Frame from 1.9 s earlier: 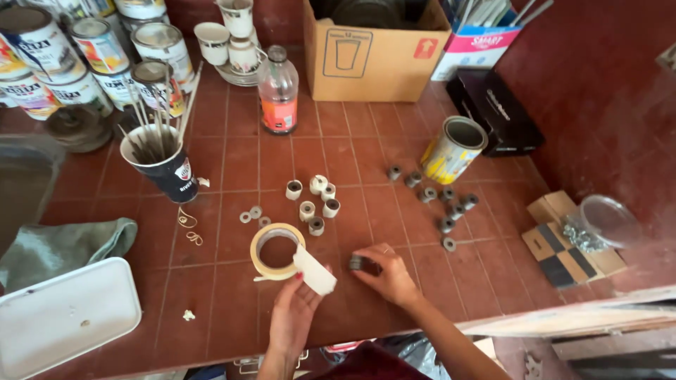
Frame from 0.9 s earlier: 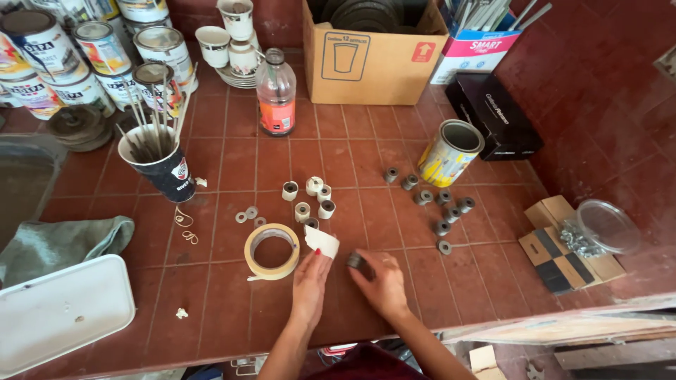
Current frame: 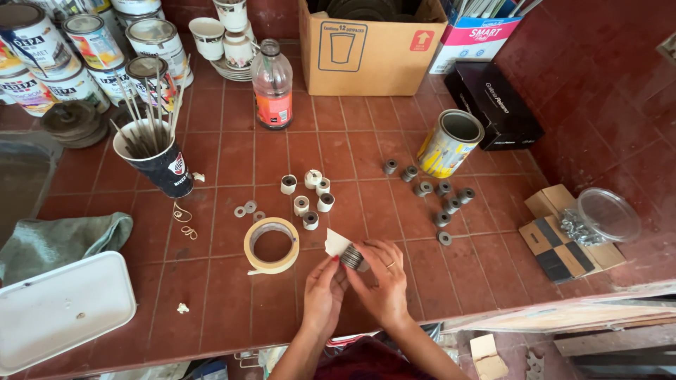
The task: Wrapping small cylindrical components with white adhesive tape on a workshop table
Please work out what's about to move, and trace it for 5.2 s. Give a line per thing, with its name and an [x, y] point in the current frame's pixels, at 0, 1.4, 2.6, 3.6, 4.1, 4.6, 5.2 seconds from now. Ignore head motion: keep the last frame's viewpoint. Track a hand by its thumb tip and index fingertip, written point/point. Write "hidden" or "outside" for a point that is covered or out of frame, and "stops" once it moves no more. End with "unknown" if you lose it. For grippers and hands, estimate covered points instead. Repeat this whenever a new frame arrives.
stack of metal washers: [352, 258] [363, 266] [355, 263] [359, 262] [360, 263] [356, 263] [345, 259]
strip of white masking tape: [338, 245] [338, 256] [337, 258] [351, 259] [342, 255] stops
left hand: [338, 260]/[343, 254] [349, 271]/[358, 251] [342, 279]/[351, 257] [341, 277]/[352, 256] [343, 276]/[353, 256] [341, 274]/[351, 254] [340, 270]/[339, 253]
right hand: [350, 262]/[355, 247] [358, 273]/[358, 253] [363, 273]/[360, 258] [368, 260]/[367, 266] [362, 250]/[360, 265] [357, 260]/[362, 253] [342, 259]/[352, 264]

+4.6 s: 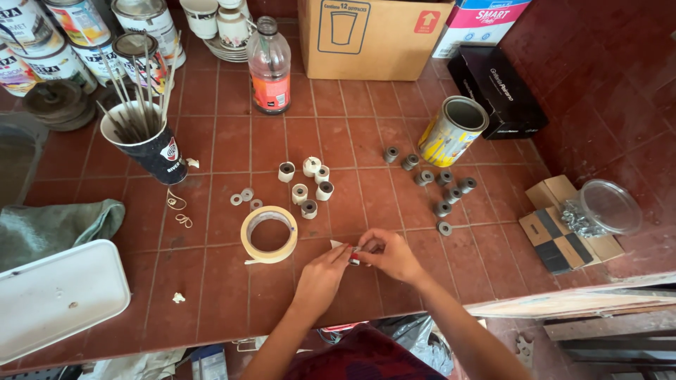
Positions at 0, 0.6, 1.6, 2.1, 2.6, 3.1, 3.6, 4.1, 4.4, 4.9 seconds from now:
stack of metal washers: [355, 256] [344, 253] [355, 267] [356, 283] [359, 288] [353, 285] [351, 273] [354, 275] [355, 285] [361, 281]
strip of white masking tape: [343, 248] [345, 250] [359, 265] [359, 282] [362, 287] [354, 282] [355, 271] [357, 273] [358, 281] [357, 284]
left hand: [340, 268]/[350, 248] [339, 264]/[338, 247] [357, 286]/[349, 251] [352, 296]/[346, 266] [359, 301]/[354, 272] [359, 295]/[350, 263] [355, 292]/[345, 256] [358, 291]/[351, 261] [363, 300]/[355, 270] [357, 298]/[353, 267]
right hand: [356, 254]/[361, 248] [341, 254]/[351, 258] [361, 282]/[349, 257] [356, 295]/[349, 270] [361, 301]/[356, 278] [358, 292]/[354, 277] [367, 304]/[378, 235] [367, 290]/[363, 261] [370, 281]/[369, 273] [377, 288]/[370, 271]

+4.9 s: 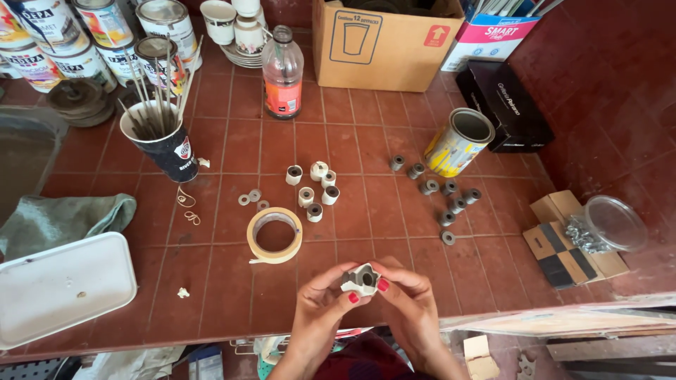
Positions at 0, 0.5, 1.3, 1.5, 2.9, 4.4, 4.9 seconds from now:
stack of metal washers: [363, 279] [350, 275] [369, 287] [373, 284] [381, 276] [335, 209] [335, 209]
strip of white masking tape: [360, 281] [346, 276] [369, 288] [374, 285] hidden [334, 214] [334, 214]
roll of masking tape: [275, 234] [275, 234] [275, 234] [275, 234] [275, 234] [272, 234] [321, 245]
left hand: [360, 295]/[356, 265] [348, 295]/[343, 264] [363, 287]/[374, 276] [367, 285]/[376, 269] [395, 283]/[382, 265] [256, 261]/[257, 262] [259, 261]/[258, 265]
right hand: [379, 286]/[373, 268] [356, 296]/[359, 279] [379, 292]/[357, 269] [388, 293]/[367, 257] [390, 285]/[384, 260] [280, 258]/[282, 253] [304, 271]/[311, 244]

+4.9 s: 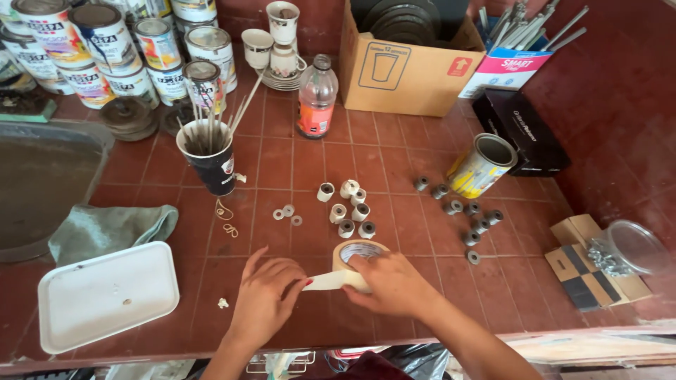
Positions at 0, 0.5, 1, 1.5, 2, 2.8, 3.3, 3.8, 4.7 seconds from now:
roll of masking tape: [361, 264] [393, 266] [394, 284] [397, 291] [383, 268] [300, 253] stops
strip of white masking tape: [325, 281] [340, 287] [370, 291] [360, 315] [335, 283] [330, 273] [383, 265] [366, 284] [356, 300]
left hand: [306, 278]/[305, 282] [309, 286]/[306, 291] [368, 300]/[358, 291] [378, 306]/[373, 310] [350, 289]/[354, 265] [322, 288]/[337, 272] [376, 331]/[400, 316] [358, 290]/[356, 283] [352, 306]/[347, 298]
right hand: [346, 289]/[352, 263] [373, 288]/[373, 282] [379, 289]/[376, 286] [387, 303]/[391, 307] [383, 279]/[373, 272] [325, 276]/[324, 278] [396, 265]/[395, 264] [398, 276]/[394, 270] [417, 182]/[418, 178]

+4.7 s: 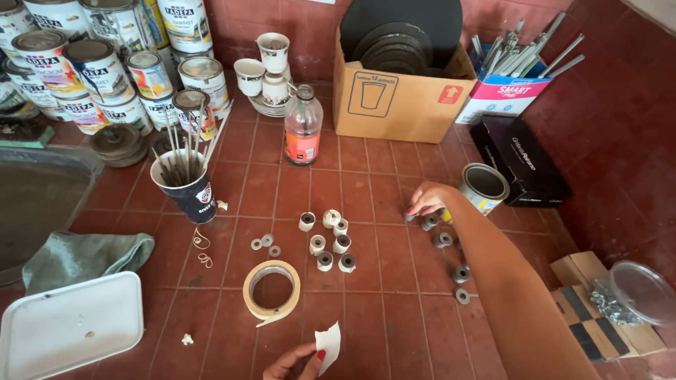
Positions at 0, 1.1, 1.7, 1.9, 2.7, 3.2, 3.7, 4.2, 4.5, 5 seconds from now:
strip of white masking tape: [328, 346] [306, 326] [310, 331] [309, 333] [325, 313] [324, 318] [330, 321] [334, 332] [336, 335] [347, 362]
stack of metal washers: [410, 214] [374, 304] [370, 305] [370, 308] [342, 337] [339, 336] [336, 326] [338, 333] [337, 335] [349, 349]
left hand: [323, 353]/[319, 344] [296, 335]/[299, 328] [298, 340]/[302, 329] [298, 340]/[304, 329] [321, 333]/[329, 322] [320, 337]/[325, 328] [344, 334]/[335, 313] [343, 339]/[341, 321] [344, 344]/[342, 325] [355, 361]/[355, 342]
right hand: [407, 215]/[409, 211] [367, 317]/[368, 291] [365, 318]/[366, 295] [366, 317]/[361, 297] [331, 342]/[345, 325] [329, 343]/[343, 324] [342, 338]/[344, 319] [353, 338]/[350, 311] [351, 351]/[350, 308] [352, 374]/[333, 346]

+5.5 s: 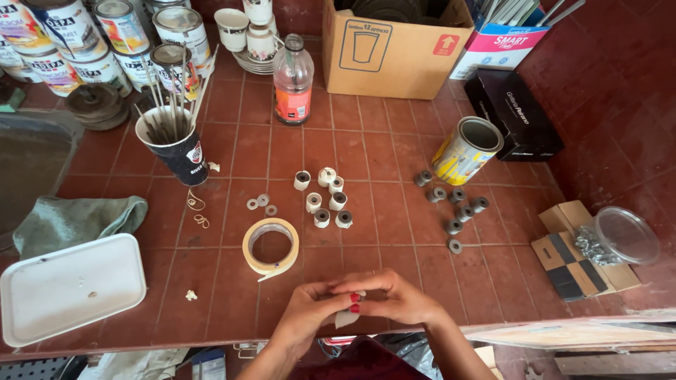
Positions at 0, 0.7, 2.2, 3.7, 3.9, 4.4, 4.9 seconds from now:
strip of white masking tape: [348, 311] [351, 298] [347, 276] [349, 287] [362, 288] [393, 290] [362, 299]
stack of metal washers: [352, 294] [352, 288] [349, 279] [351, 285] [355, 288] [395, 294] [366, 302]
left hand: [353, 299]/[353, 290] [338, 266]/[353, 276] [353, 283]/[353, 267] [334, 280]/[352, 279] [337, 284]/[352, 279] [394, 280]/[402, 289] [371, 293]/[385, 302]
right hand: [353, 308]/[334, 291] [354, 328]/[335, 277] [353, 278]/[342, 268] [359, 292]/[350, 268] [365, 297]/[349, 280] [394, 305]/[416, 252] [374, 317]/[370, 267]

